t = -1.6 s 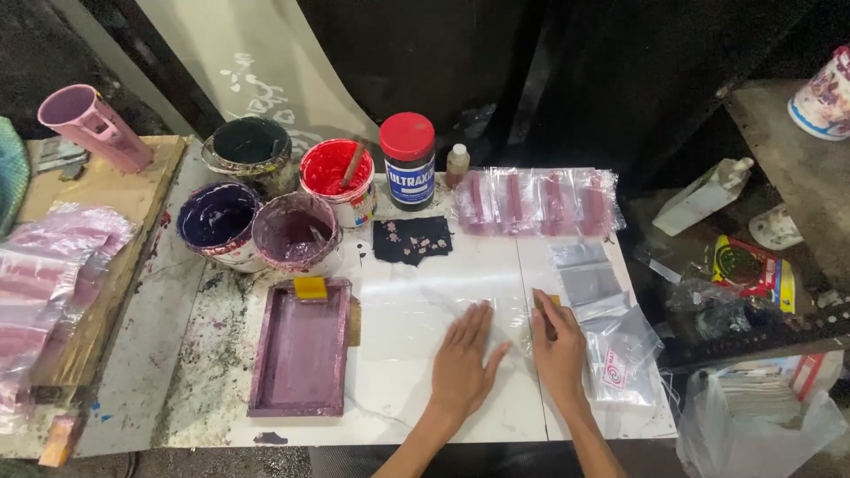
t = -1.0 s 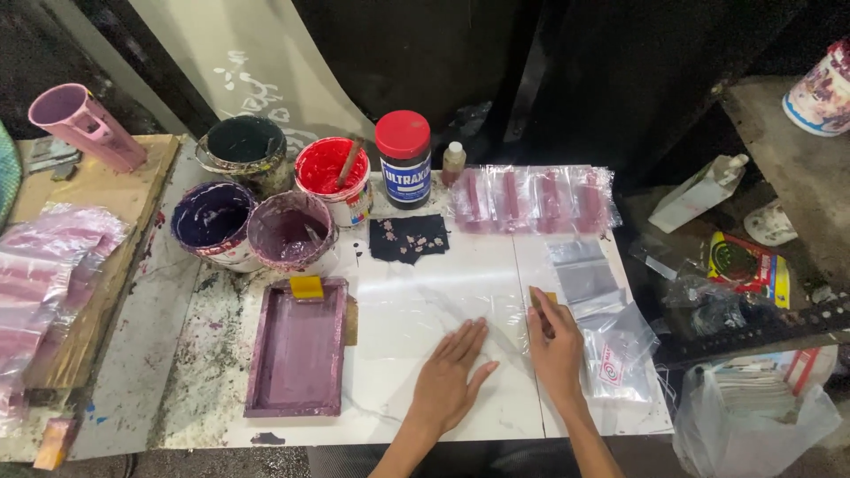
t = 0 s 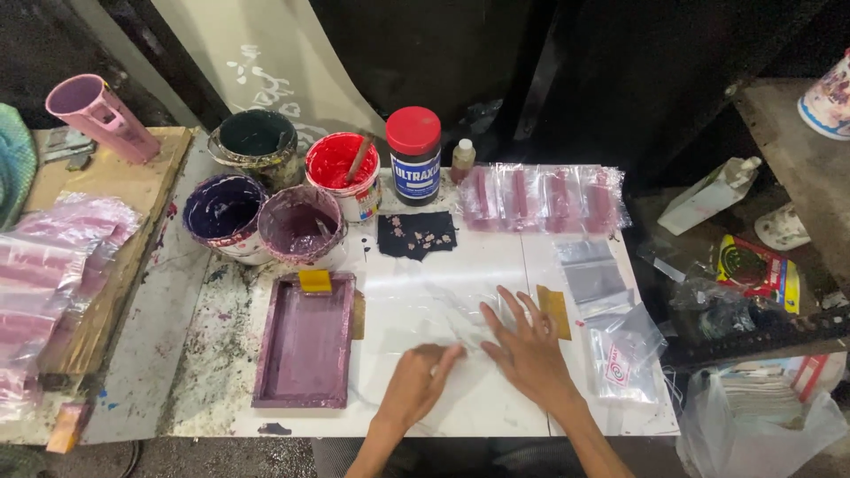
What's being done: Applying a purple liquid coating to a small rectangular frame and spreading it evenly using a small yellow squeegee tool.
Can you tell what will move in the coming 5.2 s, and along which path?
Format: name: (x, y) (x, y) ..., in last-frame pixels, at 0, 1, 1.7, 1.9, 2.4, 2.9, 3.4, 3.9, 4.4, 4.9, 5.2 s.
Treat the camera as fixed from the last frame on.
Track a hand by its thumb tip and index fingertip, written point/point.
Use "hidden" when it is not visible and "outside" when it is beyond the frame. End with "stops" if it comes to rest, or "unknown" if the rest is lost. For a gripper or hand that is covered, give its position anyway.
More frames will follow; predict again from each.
left hand: (462, 350)/(466, 360) (394, 304)/(402, 307) (376, 298)/(389, 306) (364, 296)/(381, 305) (344, 296)/(373, 302) (335, 298)/(356, 293) (341, 299)/(363, 295) (349, 299)/(373, 298) (361, 298)/(382, 296) (374, 303)/(391, 300) (381, 302)/(398, 300)
right hand: (483, 344)/(481, 305) (416, 397)/(399, 352) (402, 375)/(390, 334) (411, 347)/(403, 308) (386, 370)/(377, 330) (376, 369)/(363, 335) (389, 369)/(376, 334) (393, 374)/(381, 330) (402, 400)/(388, 359) (430, 362)/(424, 319) (435, 366)/(423, 330)

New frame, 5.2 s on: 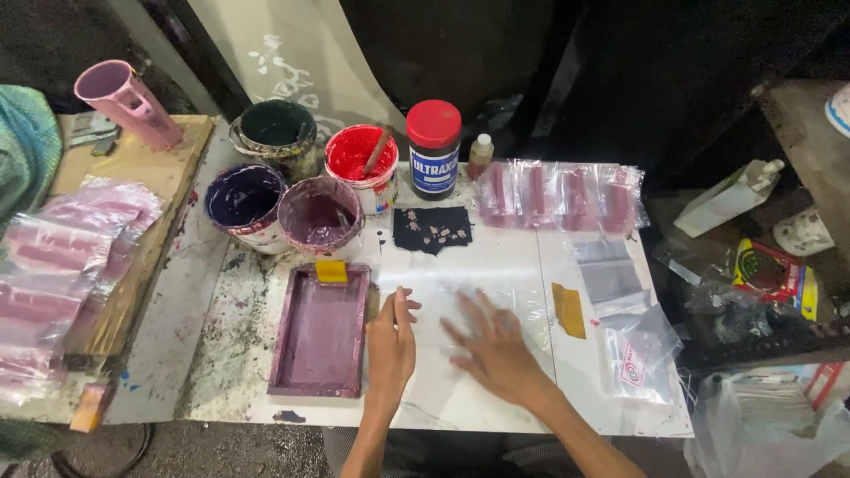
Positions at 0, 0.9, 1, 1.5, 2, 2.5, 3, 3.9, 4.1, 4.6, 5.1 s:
left hand: (399, 294)/(414, 293) (385, 285)/(401, 281) (384, 285)/(401, 281) (384, 286)/(400, 283) (382, 288)/(404, 287) (385, 287)/(402, 283) (389, 292)/(404, 287) (418, 294)/(428, 290) (428, 299)/(437, 295) (468, 317)/(470, 294) (504, 360)/(503, 324)
right hand: (451, 359)/(439, 323) (422, 357)/(411, 316) (423, 369)/(404, 332) (424, 370)/(408, 330) (446, 328)/(442, 297) (417, 386)/(399, 357) (444, 352)/(433, 314) (466, 388)/(449, 350) (474, 391)/(458, 350) (496, 361)/(489, 319) (566, 322)/(551, 302)

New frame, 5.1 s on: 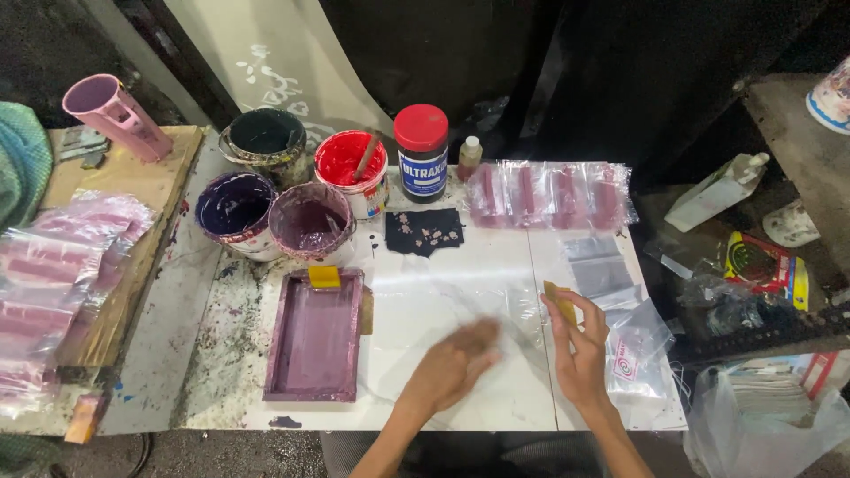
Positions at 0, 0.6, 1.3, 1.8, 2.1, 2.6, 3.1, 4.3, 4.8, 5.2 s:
left hand: (497, 359)/(496, 324) (503, 351)/(502, 327) (510, 327)/(504, 299) (515, 368)/(509, 334) (512, 371)/(509, 344) (517, 359)/(513, 332) (519, 327)/(515, 304) (505, 342)/(505, 311) (513, 345)/(511, 312) (512, 323)/(505, 291)
right hand: (557, 320)/(542, 300) (534, 323)/(543, 304) (537, 315)/(539, 303) (557, 307)/(545, 296) (541, 314)/(538, 309) stops

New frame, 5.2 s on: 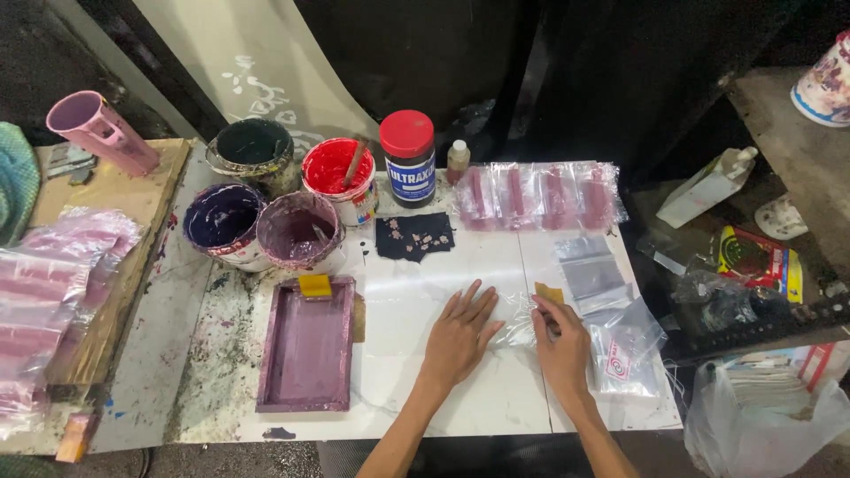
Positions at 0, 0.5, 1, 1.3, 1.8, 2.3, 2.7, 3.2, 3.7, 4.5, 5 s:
left hand: (502, 326)/(495, 294) (508, 374)/(505, 335) (508, 352)/(507, 321) (511, 320)/(506, 294) (520, 358)/(520, 321) (531, 363)/(535, 331) (538, 334)/(535, 300) (519, 368)/(519, 329) (502, 386)/(494, 339) (466, 342)/(474, 325) (453, 347)/(455, 318)
right hand: (536, 314)/(532, 297) (533, 312)/(532, 297) (537, 313)/(535, 297) (539, 314)/(538, 298) (556, 308)/(547, 296) (562, 308)/(550, 296) (578, 309)/(561, 297) (573, 308)/(558, 295) (527, 321)/(516, 290) (499, 328)/(517, 293) (510, 318)/(521, 291)

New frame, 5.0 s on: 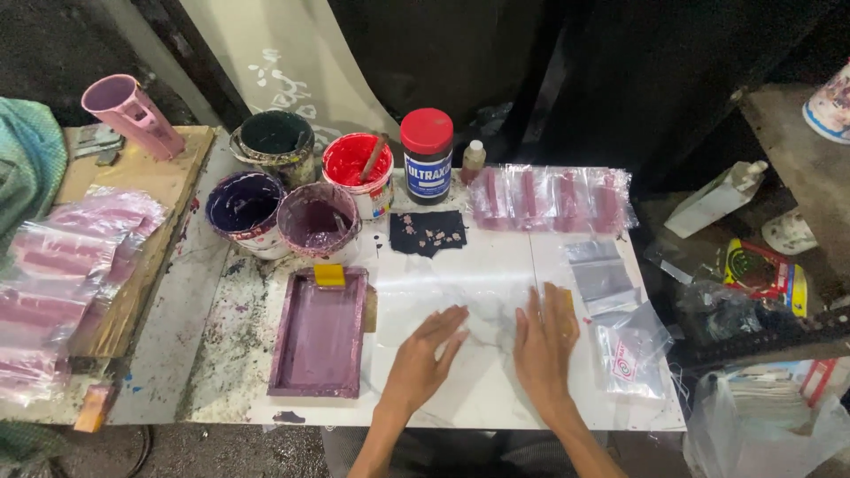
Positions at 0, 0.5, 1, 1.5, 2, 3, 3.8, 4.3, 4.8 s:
purple rectangular screen frame: (319, 333) (321, 333) (324, 332) (373, 331) (388, 323) stops
small yellow squeegee: (328, 275) (328, 275) (328, 275) (375, 270) (391, 265) stops
left hand: (466, 338)/(469, 310) (310, 300)/(294, 294) (303, 293)/(289, 318) (333, 300)/(347, 330) (346, 290)/(359, 326) (338, 305)/(353, 323) (336, 302)/(343, 320) stops
right hand: (521, 314)/(532, 289) (379, 340)/(371, 327) (357, 333)/(361, 317) (409, 332)/(405, 315) (425, 321)/(421, 309) (432, 314)/(423, 307) (441, 320)/(431, 307) (438, 326)/(425, 316) (445, 330)/(426, 320)

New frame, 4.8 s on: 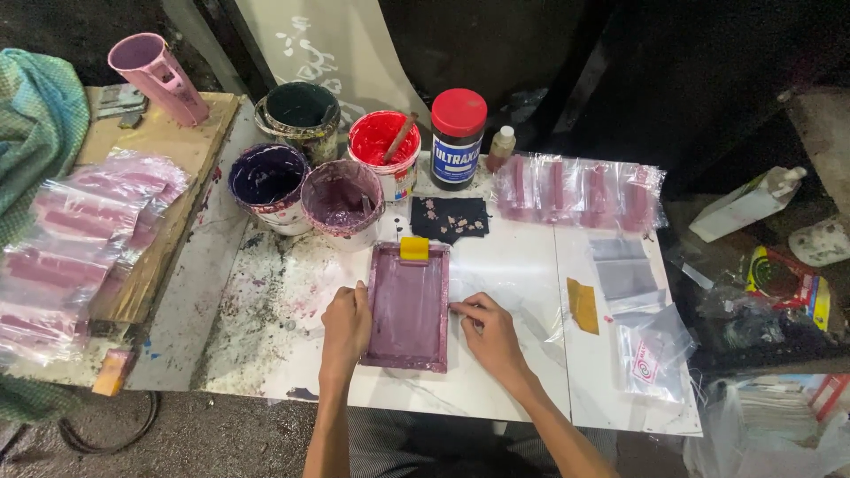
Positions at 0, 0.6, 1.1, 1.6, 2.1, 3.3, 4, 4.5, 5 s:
small yellow squeegee: (414, 248) (414, 248) (414, 248) (410, 256) (403, 313) (406, 264) (404, 260) (395, 341) (399, 268)
left hand: (360, 284)/(367, 301) (359, 282)/(365, 298) (407, 375)/(366, 282) (397, 380)/(371, 287) (401, 378)/(374, 290) (396, 377)/(373, 293) (398, 378)/(372, 292) (405, 374)/(367, 287) (397, 376)/(373, 290)
right hand: (466, 319)/(447, 308) (464, 320)/(445, 309) (447, 265)/(437, 247) (417, 259)/(413, 256) (407, 323)/(412, 327) (415, 265)/(413, 268) (413, 261)/(411, 267) (420, 345)/(412, 344) (407, 272)/(406, 272)

